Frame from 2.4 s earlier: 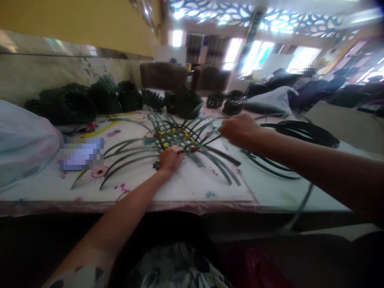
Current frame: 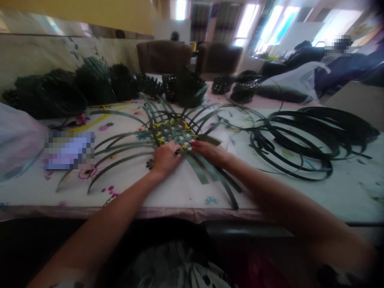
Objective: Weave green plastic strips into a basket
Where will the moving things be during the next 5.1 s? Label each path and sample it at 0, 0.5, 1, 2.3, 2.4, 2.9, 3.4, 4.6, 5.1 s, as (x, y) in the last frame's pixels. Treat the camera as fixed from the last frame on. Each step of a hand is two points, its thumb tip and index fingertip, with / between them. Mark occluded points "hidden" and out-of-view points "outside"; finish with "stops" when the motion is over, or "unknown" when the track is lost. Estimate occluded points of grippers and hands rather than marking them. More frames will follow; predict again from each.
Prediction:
green woven basket base with yellow ties: (173, 134) (173, 135) (174, 141) (172, 142) stops
thin green plastic weaving strip: (211, 136) (211, 134) (219, 125) (212, 125) (212, 127) (216, 129) (215, 131) hidden hidden
left hand: (180, 153)/(181, 153) (178, 155)/(182, 155) (164, 163)/(167, 165) (165, 165)/(170, 164) (162, 164)/(170, 160) (154, 140)/(156, 127) (141, 120)/(135, 101) (150, 156)/(155, 144) (158, 168)/(167, 159)
right hand: (196, 152)/(191, 153) (193, 151)/(193, 153) (187, 167)/(181, 168) (186, 167)/(184, 170) stops

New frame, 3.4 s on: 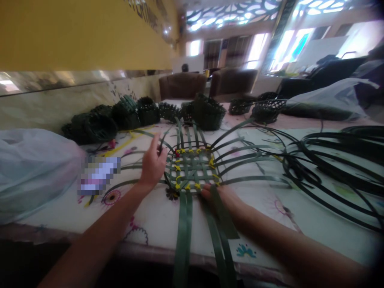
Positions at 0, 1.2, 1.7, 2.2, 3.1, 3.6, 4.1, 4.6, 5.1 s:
thin green plastic weaving strip: (241, 158) hidden hidden (244, 165) (245, 178) (246, 181) (247, 184) (247, 185) (242, 202)
left hand: (165, 148)/(160, 131) (172, 186)/(178, 173) (180, 201)/(190, 191) (189, 198)/(195, 198) (200, 193)/(198, 197) (202, 190)/(199, 190) (202, 189)/(200, 189) (203, 186)/(195, 191) (201, 184)/(197, 189)

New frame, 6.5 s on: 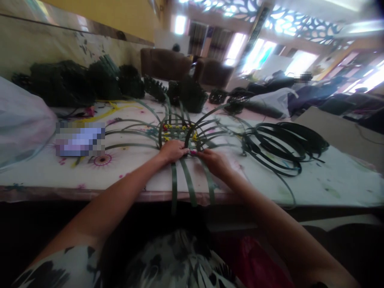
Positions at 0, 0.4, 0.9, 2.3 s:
thin green plastic weaving strip: (222, 158) (229, 161) hidden (231, 155)
left hand: (189, 150)/(184, 154) (189, 156)/(189, 153) (193, 151)/(192, 154) (193, 153)/(194, 152)
right hand: (206, 158)/(195, 153) (199, 154)/(197, 155) unknown

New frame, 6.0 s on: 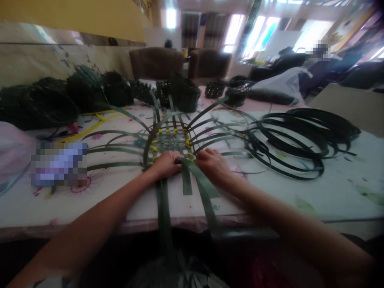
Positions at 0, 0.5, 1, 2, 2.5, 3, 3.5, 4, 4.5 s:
thin green plastic weaving strip: (213, 156) (208, 153) (205, 153) (204, 155) (203, 156) (204, 155) (201, 155) stops
left hand: (184, 166)/(185, 167) (186, 168)/(187, 168) (182, 174)/(191, 165) (144, 155)/(147, 155) (142, 151)/(148, 142) unknown

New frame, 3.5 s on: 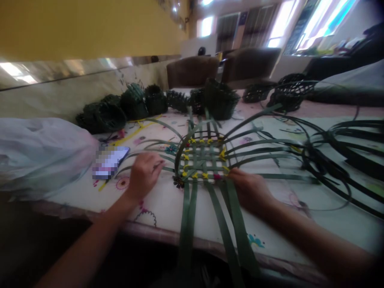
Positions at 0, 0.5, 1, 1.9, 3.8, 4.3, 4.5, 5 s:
green woven basket base with yellow ties: (205, 158) (204, 158) (205, 158) (205, 158) (216, 158) (211, 157) (208, 155) (202, 151)
left hand: (167, 161)/(168, 158) (176, 177)/(176, 179) (178, 177)/(177, 175) (177, 178)/(183, 171) (191, 154)/(194, 148) (187, 147)/(189, 148) (175, 133)/(182, 127) (204, 171)/(213, 173)

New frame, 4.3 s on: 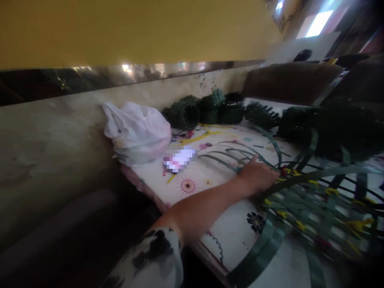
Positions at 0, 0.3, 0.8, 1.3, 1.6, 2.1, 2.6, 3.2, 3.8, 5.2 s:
green woven basket base with yellow ties: (318, 212) (314, 207) (306, 198) (312, 200) (321, 203) (320, 203) (315, 201) (309, 201) (306, 201) (306, 198)
thin green plastic weaving strip: hidden hidden (378, 255) outside outside outside outside hidden outside outside
left hand: (273, 179)/(273, 180) (281, 161)/(292, 156) (306, 230)/(324, 241) (335, 255)/(332, 248) (352, 254)/(329, 247) (350, 251)/(336, 245) (344, 253)/(338, 251) (335, 252)/(331, 250) (333, 251)/(330, 249) (334, 251)/(338, 250)

